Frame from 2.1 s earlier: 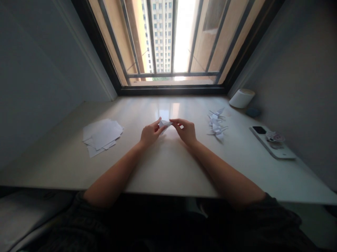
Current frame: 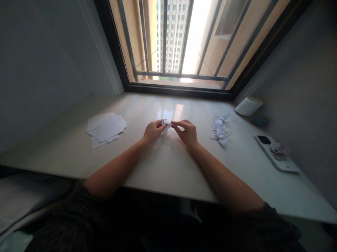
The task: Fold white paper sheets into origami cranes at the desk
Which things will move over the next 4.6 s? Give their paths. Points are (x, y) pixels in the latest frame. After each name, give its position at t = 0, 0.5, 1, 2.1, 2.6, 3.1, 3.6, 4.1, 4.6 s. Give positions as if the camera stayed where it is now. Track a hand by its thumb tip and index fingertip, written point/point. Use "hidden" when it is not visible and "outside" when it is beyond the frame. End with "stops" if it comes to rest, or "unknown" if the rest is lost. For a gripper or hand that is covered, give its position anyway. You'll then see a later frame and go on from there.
partly folded white origami paper: (167, 123) (167, 123) (167, 124) (168, 127) (170, 126) (170, 128) stops
left hand: (167, 125)/(168, 125) (167, 124)/(169, 125) (169, 126)/(166, 115) (170, 125)/(170, 120) (168, 126)/(172, 121) (172, 129)/(173, 122) stops

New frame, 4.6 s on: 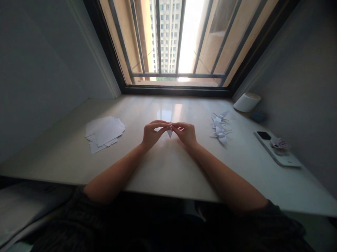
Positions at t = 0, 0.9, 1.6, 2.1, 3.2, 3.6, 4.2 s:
left hand: (171, 128)/(171, 125) (171, 129)/(172, 127) (168, 125)/(168, 121) (168, 126)/(169, 123) (167, 125)/(168, 122) (168, 127)/(167, 118) (167, 125)/(167, 122)

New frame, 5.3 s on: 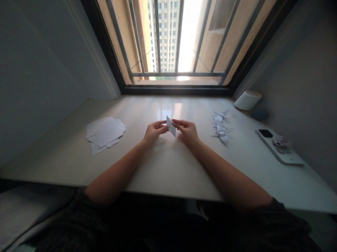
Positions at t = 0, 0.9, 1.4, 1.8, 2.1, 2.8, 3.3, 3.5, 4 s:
left hand: (170, 126)/(169, 121) (168, 123)/(168, 125) (167, 123)/(168, 125) (168, 122)/(168, 125) (166, 120)/(167, 120) (165, 120)/(166, 120) (162, 119)/(164, 119) (162, 118)/(165, 119) (160, 117)/(163, 119)
right hand: (173, 124)/(172, 120) (170, 125)/(168, 126) (169, 127)/(170, 131) (167, 129)/(168, 132) (168, 128)/(167, 130) (169, 127)/(169, 131) stops

